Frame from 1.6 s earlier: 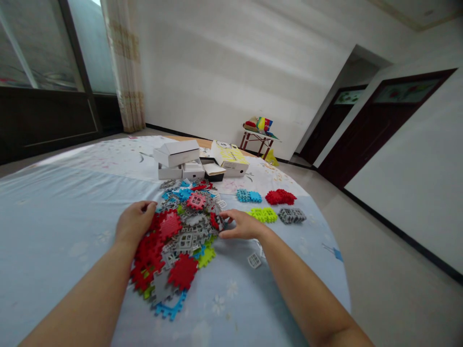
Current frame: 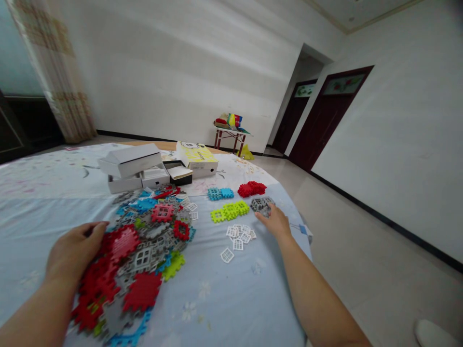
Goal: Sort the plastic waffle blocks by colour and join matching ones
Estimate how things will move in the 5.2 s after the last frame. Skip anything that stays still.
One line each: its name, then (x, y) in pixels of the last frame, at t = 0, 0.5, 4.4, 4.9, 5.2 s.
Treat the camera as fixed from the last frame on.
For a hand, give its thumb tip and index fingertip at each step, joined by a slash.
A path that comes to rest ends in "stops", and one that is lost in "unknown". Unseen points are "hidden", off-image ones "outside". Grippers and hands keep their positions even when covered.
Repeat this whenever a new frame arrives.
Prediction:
red square frame block: (182, 230) (182, 230) (258, 188) stops
right hand: (258, 214)/(268, 205) (265, 217)/(270, 210) (264, 189)/(264, 188) unknown

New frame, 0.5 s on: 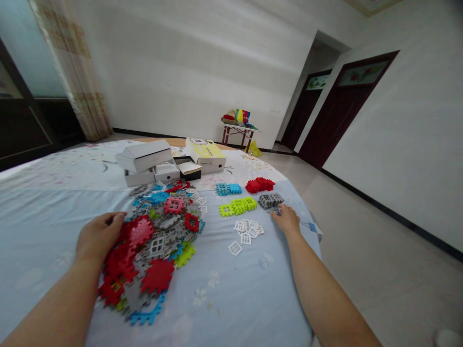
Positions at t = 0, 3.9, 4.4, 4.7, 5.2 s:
red square frame block: (192, 223) (265, 184) stops
right hand: (272, 213)/(278, 206) (272, 185)/(271, 184) unknown

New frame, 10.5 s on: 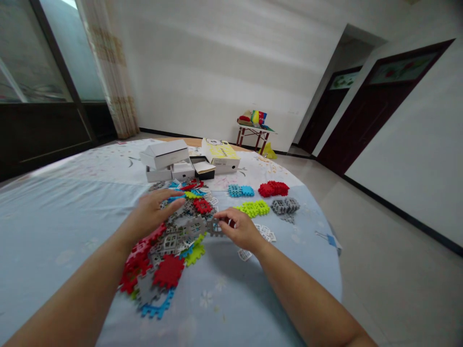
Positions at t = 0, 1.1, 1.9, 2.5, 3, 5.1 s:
grey square waffle block: (214, 227) (222, 229) (282, 203) stops
light grey window waffle block: hidden (180, 216) (181, 214) (179, 215) (198, 209) (291, 203)
left hand: (181, 204)/(182, 198) (180, 207)/(176, 204) (182, 209)/(177, 205) (181, 226)/(177, 206) (195, 223)/(196, 199) unknown
right hand: (221, 224)/(213, 219) (226, 239)/(222, 222) (280, 201)/(284, 199) (246, 209)/(245, 205) (222, 222)/(222, 211) (310, 210)/(306, 209)

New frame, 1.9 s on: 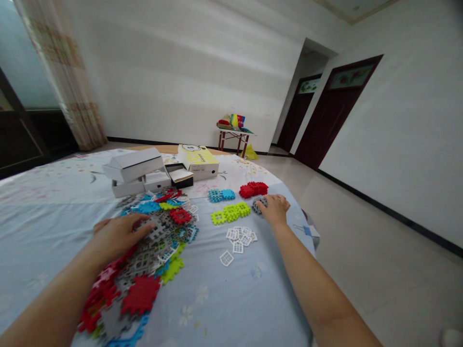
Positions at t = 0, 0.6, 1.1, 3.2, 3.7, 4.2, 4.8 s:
light grey window waffle block: (156, 229) (154, 230) (176, 221) (269, 201) stops
left hand: (154, 224)/(149, 220) (154, 243)/(149, 221) (168, 237)/(170, 211) unknown
right hand: (258, 202)/(262, 199) (224, 214)/(223, 210) (199, 231)/(198, 220) (287, 206)/(284, 205) (282, 203)/(281, 197) (218, 218)/(214, 213) (186, 238)/(182, 235)

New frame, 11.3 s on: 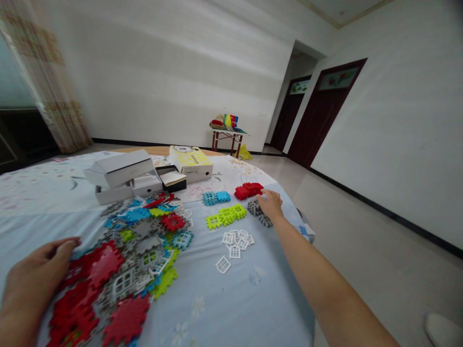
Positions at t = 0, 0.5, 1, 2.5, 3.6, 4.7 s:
right hand: (259, 197)/(260, 192) (267, 197)/(267, 194) (198, 233)/(194, 227) (184, 210)/(182, 207) (240, 215)/(235, 214) (240, 216)/(234, 215)

